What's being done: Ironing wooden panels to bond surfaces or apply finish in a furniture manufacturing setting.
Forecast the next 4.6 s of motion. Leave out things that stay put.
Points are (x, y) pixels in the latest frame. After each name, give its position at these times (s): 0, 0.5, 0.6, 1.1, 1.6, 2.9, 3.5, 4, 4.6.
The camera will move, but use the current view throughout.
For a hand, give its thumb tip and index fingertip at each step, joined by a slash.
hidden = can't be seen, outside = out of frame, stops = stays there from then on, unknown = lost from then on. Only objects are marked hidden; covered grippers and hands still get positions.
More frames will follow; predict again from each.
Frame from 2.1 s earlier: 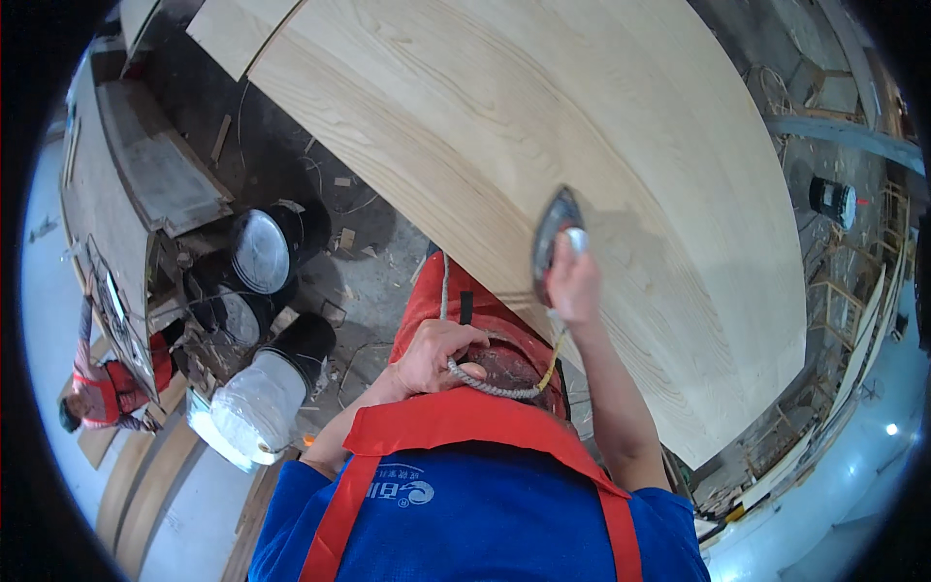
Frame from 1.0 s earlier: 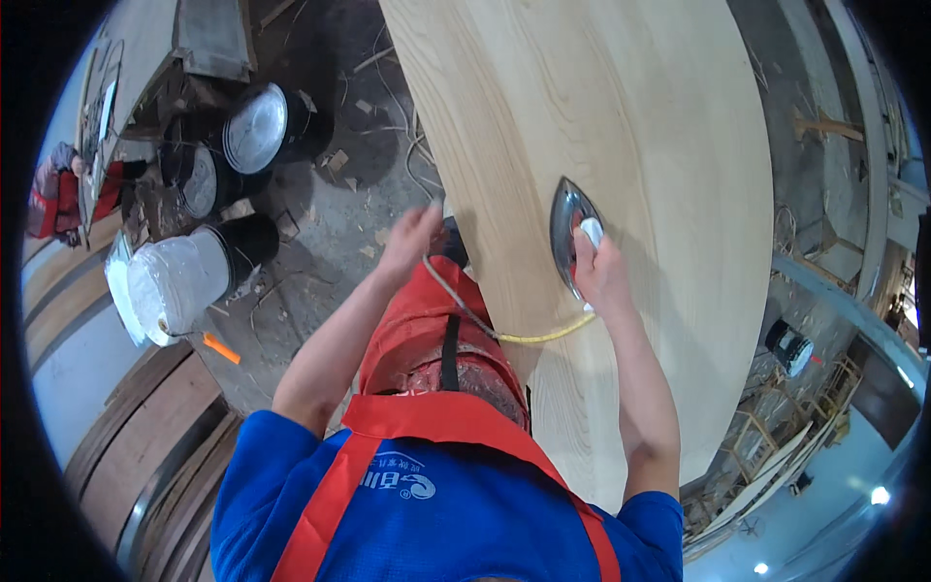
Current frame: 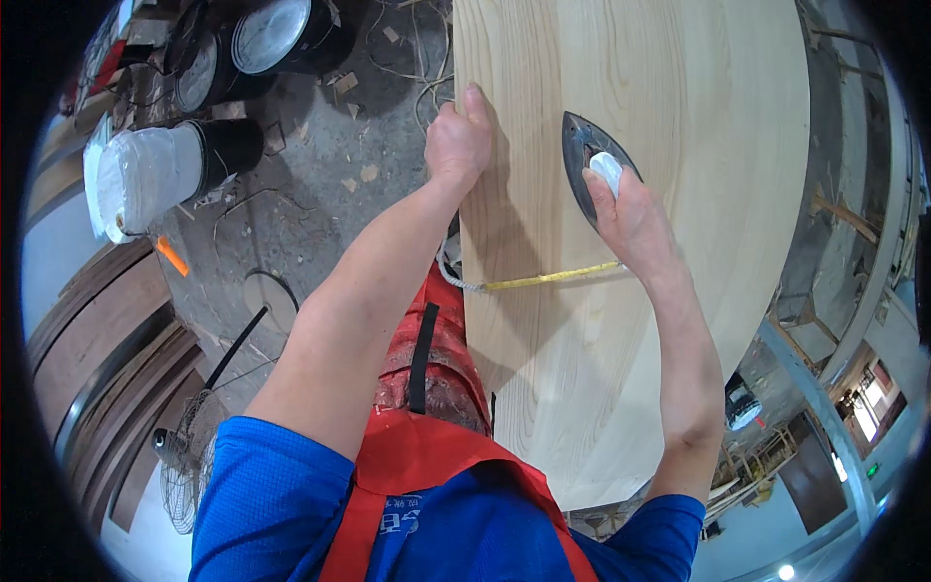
electric iron with white handle and cord: (599, 170) (598, 170) (597, 169) (597, 167) (599, 171) (598, 180) (599, 182) (603, 189) (599, 192)
right hand: (589, 174)/(612, 190) (585, 171)/(609, 191) (585, 172)/(609, 191) (583, 169)/(606, 188) (587, 178)/(610, 195) (588, 190)/(611, 207) (587, 196)/(608, 207) (591, 199)/(613, 213) (586, 206)/(608, 217)

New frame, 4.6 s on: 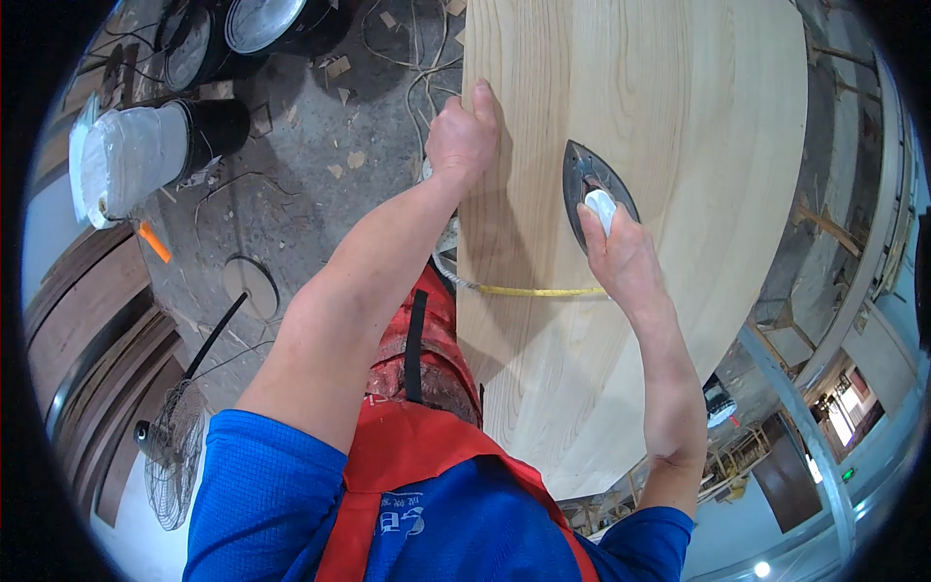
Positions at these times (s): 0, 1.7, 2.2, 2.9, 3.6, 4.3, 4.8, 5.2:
electric iron with white handle and cord: (598, 199) (599, 182) (602, 192) (588, 155) (564, 216) (629, 158) (630, 101) (601, 336)
left hand: (483, 84)/(462, 108) (483, 87)/(461, 110) (484, 86)/(463, 109) (480, 85)/(457, 105) (466, 74)/(449, 97) (460, 84)/(447, 106) (465, 85)/(452, 106) (468, 75)/(449, 97)
right hand: (585, 213)/(604, 224) (585, 189)/(608, 205) (596, 194)/(612, 213) (583, 148)/(589, 175) (549, 218)/(553, 231) (637, 140)/(620, 168) (642, 75)/(625, 107) (622, 340)/(598, 339)

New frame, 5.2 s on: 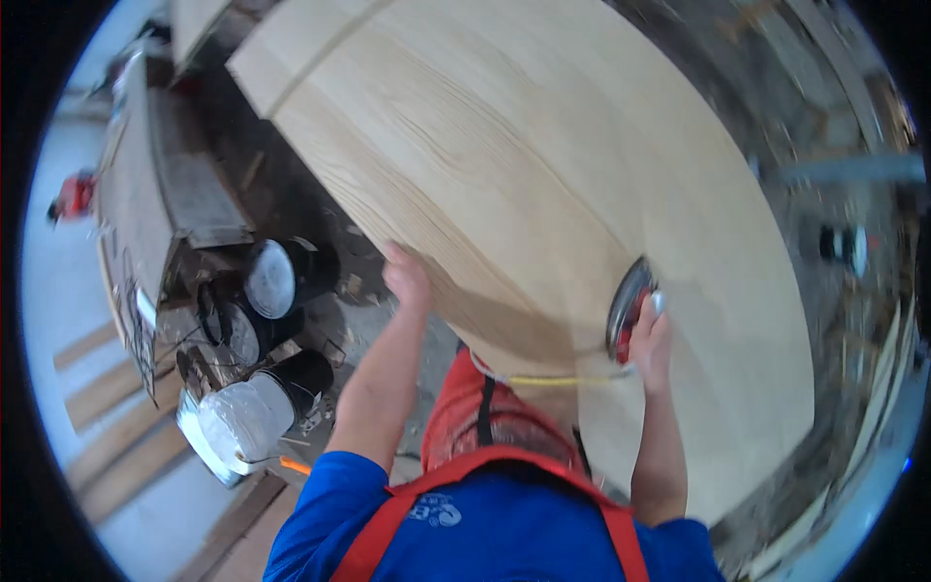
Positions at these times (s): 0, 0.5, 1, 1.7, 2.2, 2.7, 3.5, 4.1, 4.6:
electric iron with white handle and cord: (633, 311) (590, 302) (645, 341) (608, 243) (566, 206) (716, 395) (687, 364) (731, 451) (673, 448)
left hand: (389, 243)/(402, 259) (375, 238)/(389, 262) (365, 235)/(377, 254) (376, 244)/(390, 265) (371, 234)/(383, 250) (394, 308)/(371, 314) (623, 435)/(624, 429) (644, 510)/(634, 508) (611, 515)/(605, 512)
right hand: (646, 299)/(638, 315) (577, 301)/(574, 313) (653, 337)/(643, 347) (617, 222)/(602, 250) (538, 188)/(542, 202) (734, 382)/(713, 389) (688, 357)/(671, 364) (741, 442)/(731, 440) (675, 446)/(668, 449)

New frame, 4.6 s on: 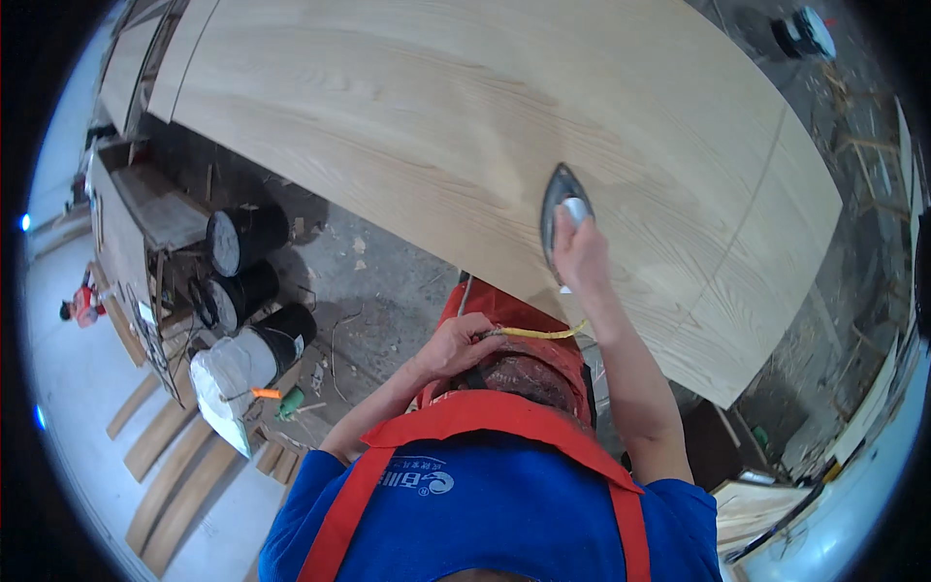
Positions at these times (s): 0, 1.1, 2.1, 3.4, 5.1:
electric iron with white handle and cord: (567, 221) (616, 307) (695, 344) (800, 298) (860, 155)
left hand: (500, 341)/(494, 340) (555, 393)/(552, 384) (566, 390)/(552, 389) (662, 455)/(653, 458) (851, 242)/(846, 238)
right hand: (557, 211)/(570, 230) (611, 312)/(618, 316) (694, 351)/(691, 351) (805, 293)/(797, 293) (861, 140)/(864, 151)

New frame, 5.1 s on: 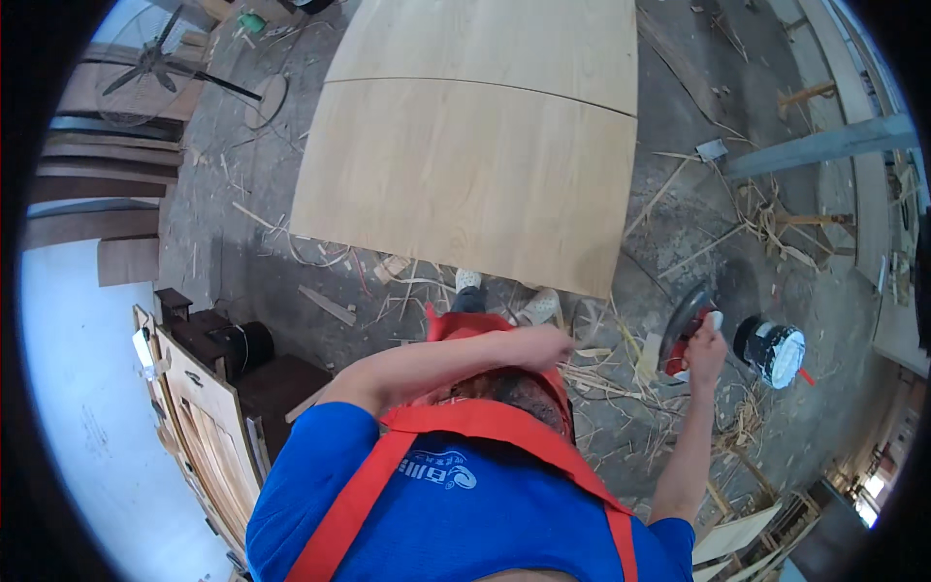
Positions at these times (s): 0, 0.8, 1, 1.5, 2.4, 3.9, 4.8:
electric iron with white handle and cord: (688, 332) (657, 310) (600, 250) (528, 157) (510, 183) (514, 183) (514, 176)
left hand: (562, 360)/(562, 356) (416, 163)/(398, 138) (428, 157)/(400, 131) stops
right hand: (707, 317)/(699, 339) (671, 298)/(667, 319) (607, 236)/(616, 249) (522, 143)/(540, 162) (500, 183)/(522, 198) (505, 183)/(525, 201) (502, 178)/(521, 192)

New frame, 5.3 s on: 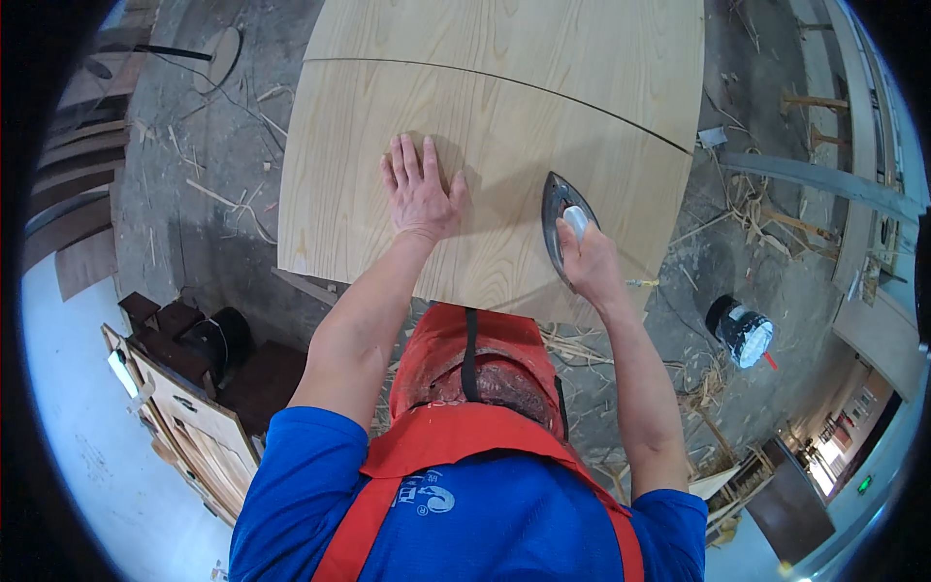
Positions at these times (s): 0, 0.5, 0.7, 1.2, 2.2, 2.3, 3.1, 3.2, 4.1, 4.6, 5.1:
electric iron with white handle and cord: (570, 227) (564, 244) (563, 245) (562, 242) (553, 264) (554, 263) (672, 220) (652, 245) (642, 268) (702, 225) (685, 148)
right hand: (559, 226)/(576, 241) (554, 248)/(571, 264) (554, 251)/(567, 264) (548, 249)/(565, 260) (547, 271)/(560, 278) (547, 270)/(560, 276) (685, 204)/(676, 222) (666, 236)/(659, 247) (637, 291)/(641, 281) (703, 231)/(702, 228) (687, 143)/(688, 142)

